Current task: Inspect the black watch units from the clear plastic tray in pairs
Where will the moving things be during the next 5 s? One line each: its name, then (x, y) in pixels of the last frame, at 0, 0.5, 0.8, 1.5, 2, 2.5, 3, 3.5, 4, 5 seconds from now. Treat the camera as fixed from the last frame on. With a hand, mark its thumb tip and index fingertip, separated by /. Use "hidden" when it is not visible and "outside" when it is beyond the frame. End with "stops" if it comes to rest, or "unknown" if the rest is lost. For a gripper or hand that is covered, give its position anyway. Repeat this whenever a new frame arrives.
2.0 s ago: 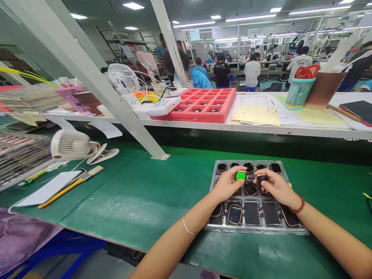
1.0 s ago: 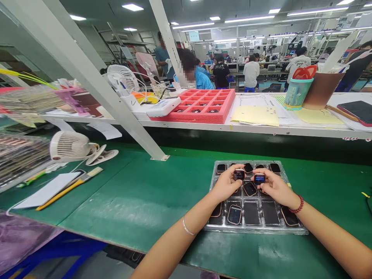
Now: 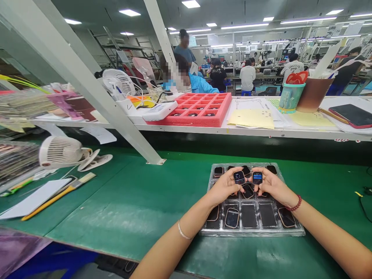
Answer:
left hand: (244, 187)/(243, 169) (245, 186)/(247, 174) (245, 187)/(247, 175) (244, 188)/(247, 176) (244, 187)/(247, 177) (244, 188)/(247, 177) (242, 187)/(247, 178) (243, 186)/(245, 178) (242, 187)/(246, 178) (242, 189)/(244, 171)
right hand: (257, 186)/(253, 171) (255, 188)/(252, 179) stops

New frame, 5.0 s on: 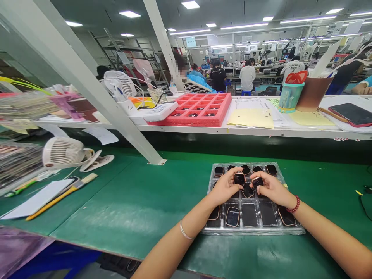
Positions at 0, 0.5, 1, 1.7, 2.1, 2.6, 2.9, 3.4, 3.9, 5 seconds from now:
black smartwatch unit with rose-gold rim: (239, 178) (239, 179) (238, 179) (234, 171) (238, 175) (237, 177) (237, 177) (241, 179) (238, 176) (241, 184)
left hand: (242, 189)/(244, 170) (241, 185)/(243, 170) (240, 185)/(244, 171) (238, 180)/(238, 166) (241, 185)/(242, 167) (241, 182)/(242, 167) (239, 184)/(243, 169) (242, 182)/(245, 168) (241, 183)/(243, 168) (245, 188)/(247, 176)
right hand: (257, 189)/(251, 179) (256, 189)/(251, 181) (256, 189)/(251, 181) (256, 189)/(251, 180) (260, 190)/(252, 180) (258, 189)/(251, 178) (259, 190)/(251, 176) (258, 185)/(251, 169) (259, 182)/(252, 168) (255, 192)/(248, 180)

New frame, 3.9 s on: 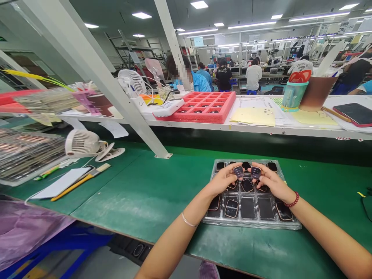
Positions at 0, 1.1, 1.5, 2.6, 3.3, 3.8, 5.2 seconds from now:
black smartwatch unit with rose-gold rim: (238, 171) (240, 178) (240, 178) (241, 178) (239, 178) (236, 175) (250, 208)
black smartwatch unit with rose-gold rim: (256, 173) (254, 180) (254, 180) (253, 179) (253, 179) (255, 180) (268, 209)
left hand: (240, 177)/(244, 164) (244, 182)/(246, 171) (244, 182)/(246, 172) (243, 179)/(245, 171) (241, 178)/(245, 170) (240, 179)/(243, 167) (254, 205)/(257, 206)
right hand: (258, 178)/(252, 164) (253, 186)/(248, 175) (253, 186)/(248, 175) (254, 183)/(249, 173) (256, 184)/(249, 172) (256, 185)/(249, 175) (281, 205)/(276, 205)

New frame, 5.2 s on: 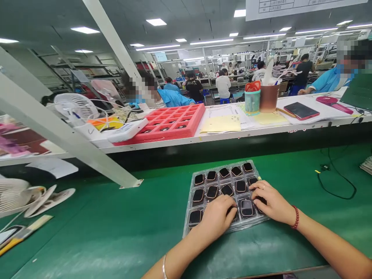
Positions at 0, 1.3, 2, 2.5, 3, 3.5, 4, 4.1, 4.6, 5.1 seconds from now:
black smartwatch unit with rose-gold rim: (232, 212) (196, 211) (127, 226) stops
black smartwatch unit with rose-gold rim: (246, 208) (211, 200) (138, 208) stops
black smartwatch unit with rose-gold rim: (261, 202) hidden hidden hidden (243, 179) hidden hidden hidden (217, 167) (221, 166)
clear plastic tray of watch units: (227, 195) (179, 204) (95, 242) (86, 242) stops
black smartwatch unit with rose-gold rim: hidden (196, 185) (196, 185) (196, 185) (203, 182) hidden hidden hidden (205, 168) (211, 169)
left hand: (234, 208)/(237, 209) (125, 249)/(141, 227) outside (190, 189)/(193, 181) (206, 182)/(208, 178) (190, 190)/(204, 175) unknown

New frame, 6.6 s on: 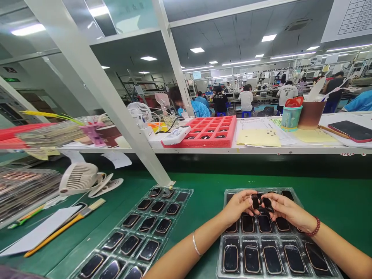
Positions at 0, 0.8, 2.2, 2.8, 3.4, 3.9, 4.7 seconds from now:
left hand: (254, 200)/(257, 193) (255, 208)/(257, 196) (258, 207)/(260, 201) (258, 206)/(259, 201) (258, 210)/(258, 199) (257, 209)/(258, 202) (257, 207)/(258, 197)
right hand: (270, 203)/(262, 199) (270, 205)/(262, 196) (267, 207)/(263, 205) (267, 208)/(263, 204) (268, 215)/(262, 203) (269, 212)/(261, 204) (269, 206)/(263, 201)

